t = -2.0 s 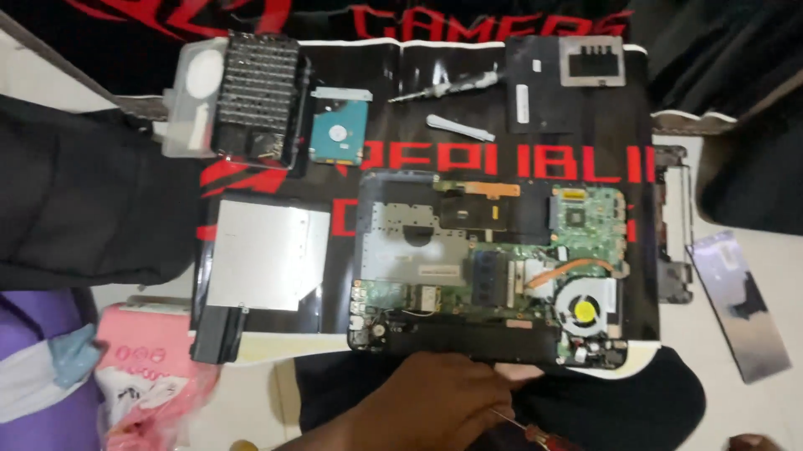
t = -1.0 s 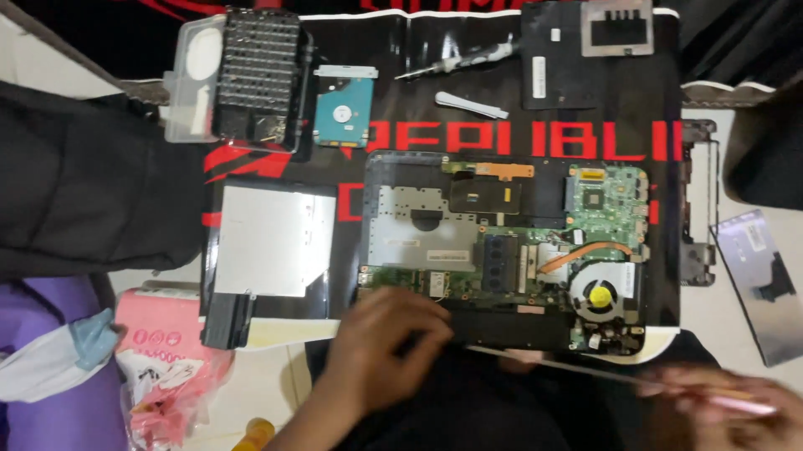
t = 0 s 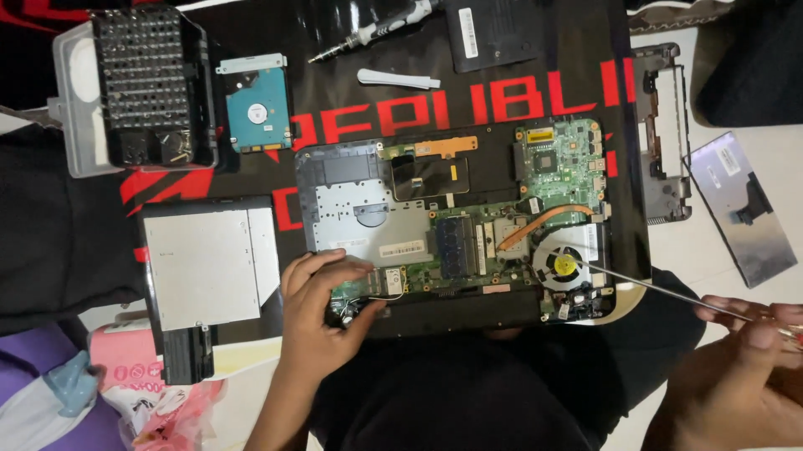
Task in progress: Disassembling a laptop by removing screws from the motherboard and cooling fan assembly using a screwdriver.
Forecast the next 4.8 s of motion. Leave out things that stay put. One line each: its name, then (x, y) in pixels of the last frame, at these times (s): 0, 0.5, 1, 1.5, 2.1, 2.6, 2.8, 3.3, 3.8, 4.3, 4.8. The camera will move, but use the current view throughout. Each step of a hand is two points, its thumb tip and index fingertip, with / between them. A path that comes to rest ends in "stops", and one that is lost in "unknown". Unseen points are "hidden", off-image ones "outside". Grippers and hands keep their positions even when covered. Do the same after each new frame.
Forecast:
red-handled long screwdriver: (734, 314) (702, 316) (669, 294) (653, 285) (660, 294) (662, 279) (663, 279) (655, 271) (634, 244) (603, 219) (653, 312)
left hand: (384, 299)/(364, 274) (385, 297)/(364, 266) (387, 297)/(357, 260) stops
right hand: (767, 317)/(771, 309) (705, 311)/(751, 315) (679, 298)/(774, 320) (658, 279)/(744, 288) (665, 292)/(754, 304) (662, 279)/(758, 265) (658, 274)/(757, 255) (650, 275)/(743, 243) (644, 268)/(739, 240) (619, 227)/(703, 205) (661, 330)/(647, 290)

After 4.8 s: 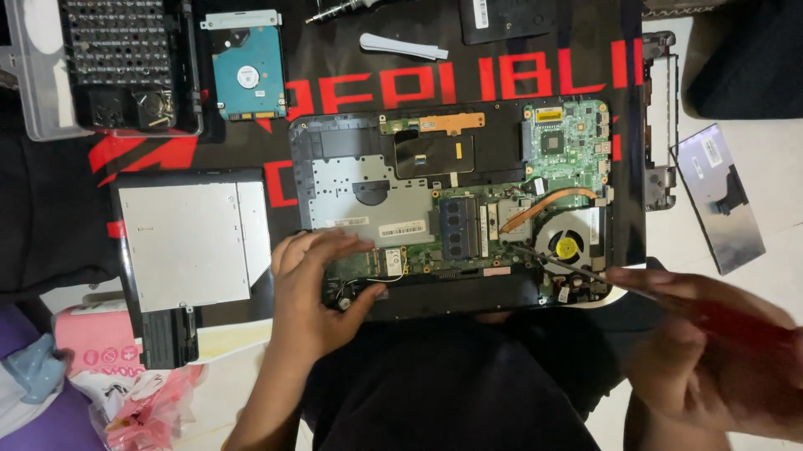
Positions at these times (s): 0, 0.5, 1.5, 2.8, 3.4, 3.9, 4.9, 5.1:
red-handled long screwdriver: (659, 298) (641, 293) (638, 283) (685, 268) (664, 272) (669, 270) (658, 272) (654, 278)
right hand: (666, 315)/(654, 277) (661, 307)/(668, 298) (685, 300)/(680, 279) (714, 261)/(730, 268) (679, 269)/outside (707, 286)/(777, 295) (666, 278)/(793, 303) (709, 306)/(794, 300)

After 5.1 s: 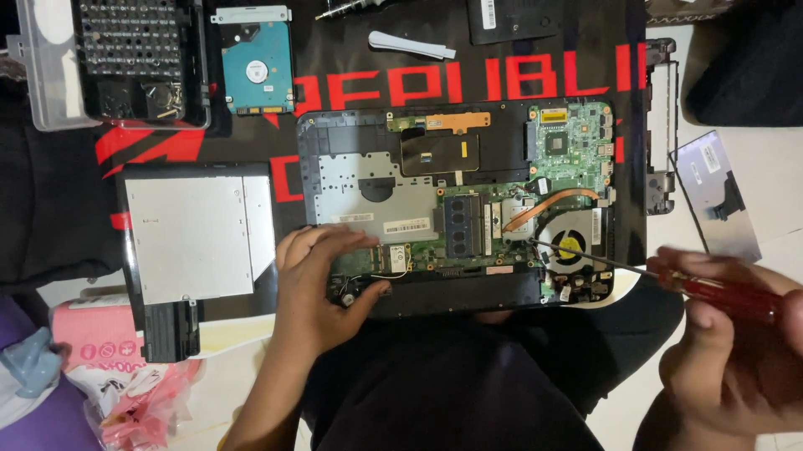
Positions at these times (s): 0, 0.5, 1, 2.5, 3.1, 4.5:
red-handled long screwdriver: (652, 276) (652, 280) (663, 268) (732, 328) (721, 330) (696, 335)
left hand: (388, 280)/(364, 238) (388, 283)/(363, 240) (390, 281)/(364, 235) (545, 325)/(565, 260) (537, 327)/(567, 257) (523, 329)/(557, 261)
right hand: (706, 304)/(789, 296) (702, 308)/(764, 294) (700, 285)/(792, 287) (786, 365)/outside (745, 352)/outside (721, 355)/(723, 342)

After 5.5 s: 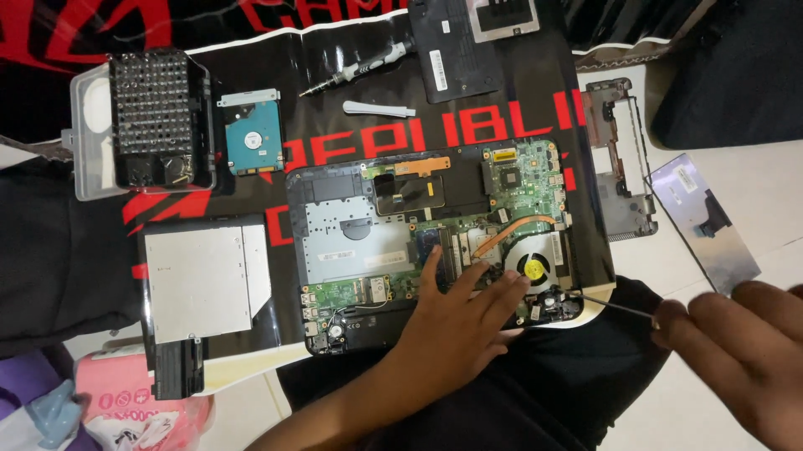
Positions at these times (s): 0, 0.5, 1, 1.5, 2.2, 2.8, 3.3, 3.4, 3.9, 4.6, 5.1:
red-handled long screwdriver: (652, 317) (700, 356) (735, 386) (594, 294) (595, 282) (599, 281) (587, 273) (588, 274) (592, 266) (590, 248) (592, 242)
left hand: (504, 351)/(524, 282) (492, 357)/(509, 278) (363, 295)/(307, 225) (354, 325)/(331, 270) (351, 311)/(295, 252) (344, 303)/(295, 249) (330, 301)/(297, 248) (327, 300)/(297, 249) (324, 281)/(296, 232) (304, 259)/(284, 217) (306, 259)/(289, 213)

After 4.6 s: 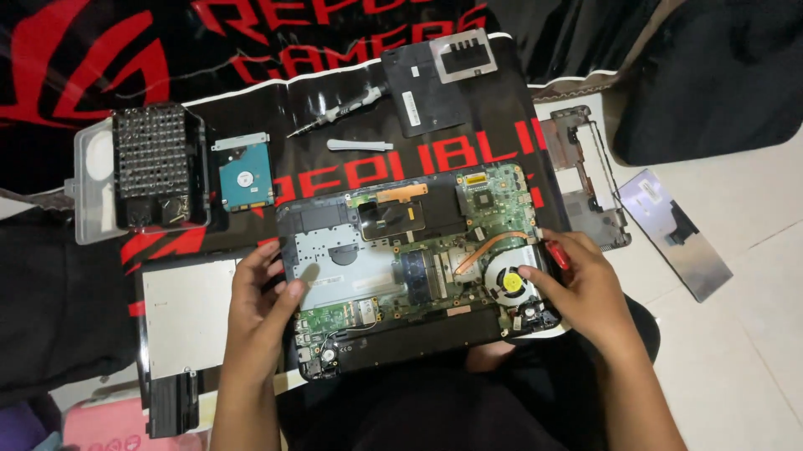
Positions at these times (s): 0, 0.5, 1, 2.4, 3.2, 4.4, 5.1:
red-handled long screwdriver: (561, 258) (562, 252) (718, 298) (587, 251) (518, 241) (507, 254) (520, 259)
left hand: (295, 286)/(276, 248) (296, 285)/(279, 244) (346, 291)/(284, 241) (392, 362)/(313, 244) (417, 362)/(376, 265) (421, 362)/(371, 260) (419, 362)/(369, 264)
right hand: (524, 271)/(539, 231) (524, 269)/(538, 232) (745, 302)/(738, 281) (599, 250)/(670, 238) (531, 237)/(567, 219) (564, 246)/(555, 255) (597, 255)/(549, 256)

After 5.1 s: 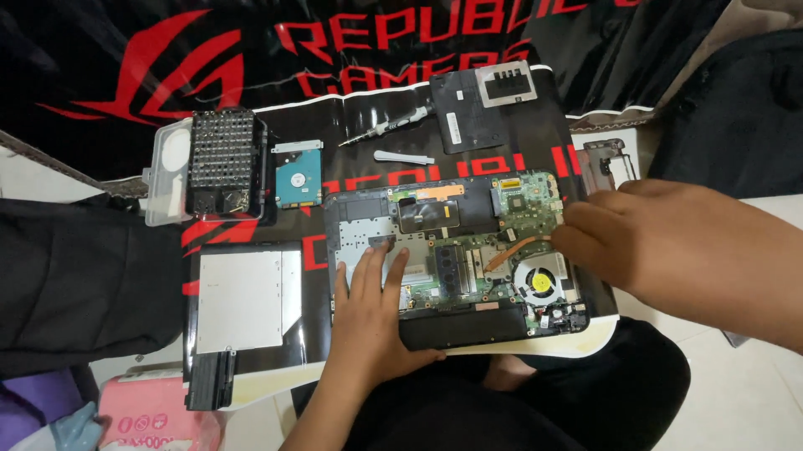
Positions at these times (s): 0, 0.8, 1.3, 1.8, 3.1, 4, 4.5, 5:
red-handled long screwdriver: (548, 252) (545, 237) (542, 228) (390, 287) (644, 273) (674, 276) (643, 285) (612, 290)
left hand: (443, 358)/(405, 254) (407, 334)/(360, 247) (310, 312)/(305, 273) (309, 306)/(315, 270) (327, 295)/(333, 259) (457, 247)/(479, 210) (481, 271)/(499, 244) (483, 266)/(502, 248)

